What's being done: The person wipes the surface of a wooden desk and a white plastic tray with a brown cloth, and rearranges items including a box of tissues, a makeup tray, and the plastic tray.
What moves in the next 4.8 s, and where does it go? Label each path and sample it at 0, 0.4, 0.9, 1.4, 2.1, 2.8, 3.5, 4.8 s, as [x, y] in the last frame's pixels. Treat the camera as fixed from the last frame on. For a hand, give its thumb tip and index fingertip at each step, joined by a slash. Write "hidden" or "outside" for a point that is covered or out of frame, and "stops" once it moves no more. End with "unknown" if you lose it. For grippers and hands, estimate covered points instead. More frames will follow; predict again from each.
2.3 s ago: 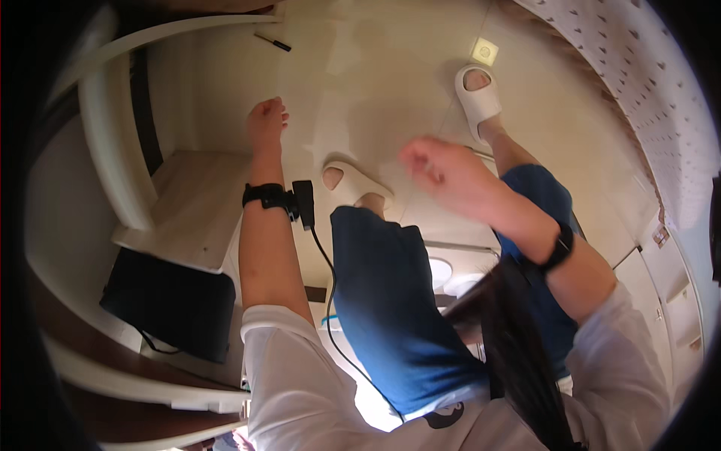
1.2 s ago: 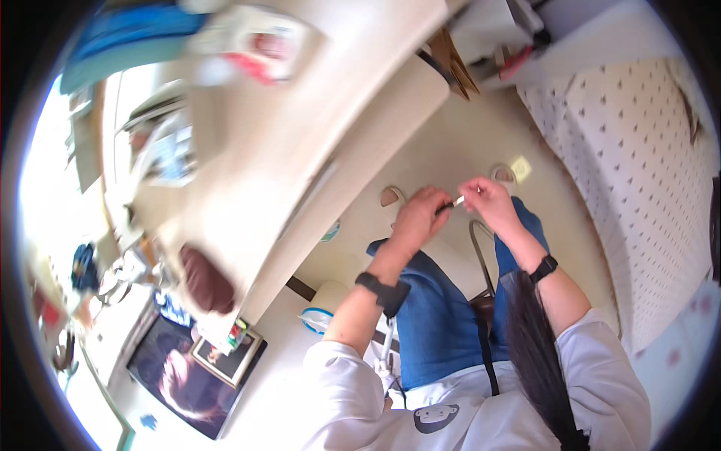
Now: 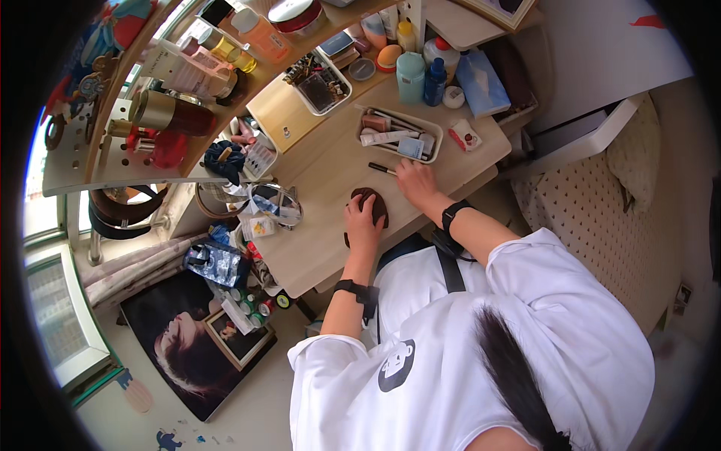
brown cloth: [368, 210] [368, 183] [369, 188] [372, 191] [373, 184] [365, 190] [361, 193] [383, 156]
white plastic tray: [399, 135] [400, 138] [402, 139] [400, 141] [401, 126] [404, 123] [407, 107] [392, 147]
bunch of makeup pencils and brushes: [397, 124] [397, 124] [401, 125] [396, 134] [396, 142] [402, 132] stops
left hand: [380, 218]/[372, 196] [377, 190]/[368, 169] [377, 187]/[367, 168] [376, 184]/[365, 167] [378, 178]/[365, 163] [369, 187]/[355, 171] [361, 186]/[348, 170] [407, 157]/[403, 134]
right hand: [398, 177]/[400, 174] [420, 146]/[429, 147] [434, 142]/[439, 130] [434, 146]/[434, 126] [435, 142]/[435, 119] [440, 137]/[438, 115] [449, 125]/[445, 101] [435, 138]/[422, 130]

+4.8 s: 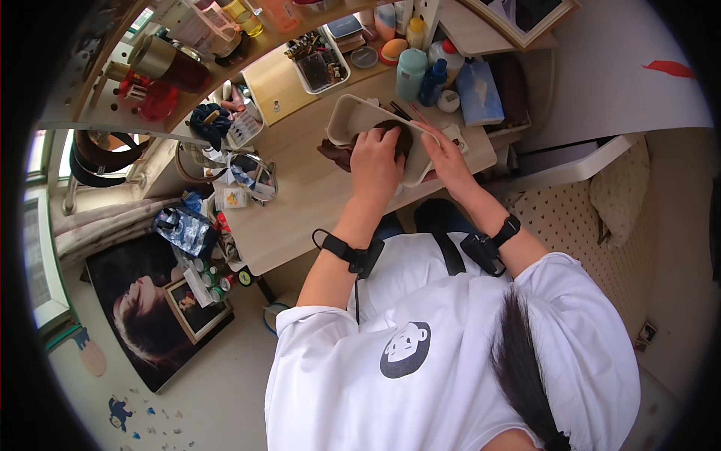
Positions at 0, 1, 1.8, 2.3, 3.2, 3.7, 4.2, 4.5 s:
brown cloth: [366, 144] [356, 159] [392, 161] [379, 166] [413, 183] [343, 160] [344, 176] [324, 185]
white plastic tray: [377, 138] [388, 164] [382, 152] [393, 163] [379, 171] [397, 162] [397, 155] [449, 137]
left hand: [390, 149]/[390, 126] [356, 163]/[348, 154] [411, 164]/[409, 141] [390, 177]/[398, 164] [407, 191]/[428, 177] [360, 181]/[370, 163] [347, 187]/[348, 174] [319, 188]/[317, 168]
right hand: [422, 135]/[411, 126] [426, 145]/[419, 138] [441, 136]/[422, 134] [443, 136]/[424, 137] [426, 137]/[411, 138] [436, 133]/[425, 133] [439, 132]/[432, 130] [496, 135]/[486, 134]

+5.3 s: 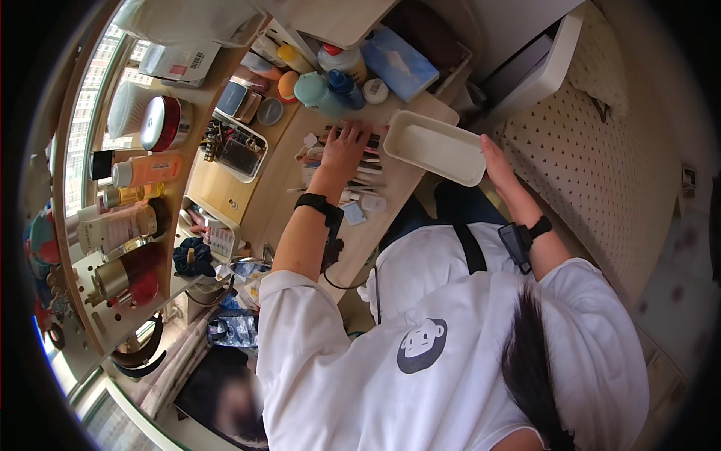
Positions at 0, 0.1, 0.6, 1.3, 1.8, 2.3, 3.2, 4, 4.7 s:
brown cloth: [332, 250] [332, 250] [332, 250] [332, 250] [332, 250] [332, 250] [314, 242] [320, 211] [297, 238]
white plastic tray: [435, 148] [431, 149] [416, 148] [408, 143] [406, 127] [384, 145] [362, 186] [325, 181] [398, 161]
bunch of makeup pencils and brushes: [363, 152] [364, 150] [357, 158] [355, 158] [376, 176] [349, 184] [311, 197] stops
left hand: [352, 152]/[366, 128] [354, 151]/[365, 131] [353, 153]/[356, 148] [349, 156]/[353, 149] [379, 170]/[383, 162] [361, 150]/[361, 130] [306, 235]/[293, 234] [324, 208]/[311, 201] [302, 230]/[285, 221]
right hand: [481, 137]/[467, 141] [477, 138]/[463, 144] [457, 140]/[447, 145] [448, 138]/[439, 141] [447, 120]/[442, 119] [445, 99]/[424, 118] [381, 141]/[390, 146] [368, 239]/[327, 157] [386, 222]/[353, 154]

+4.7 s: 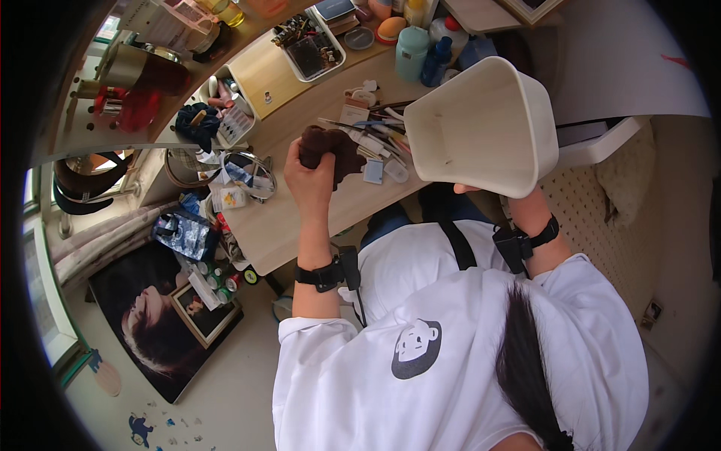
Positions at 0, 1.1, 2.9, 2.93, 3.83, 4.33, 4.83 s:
brown cloth: [330, 151] [367, 134] [410, 150] [413, 159] [399, 124] [330, 160] [334, 161]
white plastic tray: [479, 130] [493, 129] [465, 116] [467, 115] [443, 134] [466, 138] [476, 158]
left hand: [331, 151]/[320, 134] [382, 140]/[335, 117] [405, 177]/[419, 143] [405, 180]/[418, 147] [406, 132]/[390, 108] [331, 159]/[316, 142] [394, 141]/[406, 105]
right hand: [433, 178]/[448, 101] [450, 190]/[459, 127] [443, 174]/[440, 97] [444, 174]/[440, 97] [437, 174]/[425, 118] [476, 154]/[470, 119] [482, 183]/[502, 148]

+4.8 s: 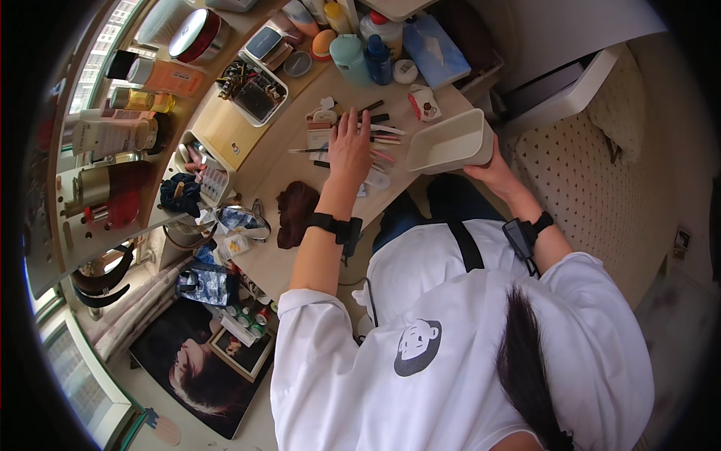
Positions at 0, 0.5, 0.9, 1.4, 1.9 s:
white plastic tray: [451, 143] [452, 162] [448, 165] [442, 158] [419, 154]
bunch of makeup pencils and brushes: [375, 127] [378, 128] [384, 125] [378, 119] [411, 149]
left hand: [366, 150]/[366, 112] [361, 137]/[371, 110] [365, 126]/[369, 112] [358, 123]/[361, 113] [411, 148]/[414, 141]
right hand: [464, 168]/[476, 124] [486, 161]/[489, 151] [484, 163]/[483, 155] [476, 156]/[474, 148] [456, 139]/[447, 143]

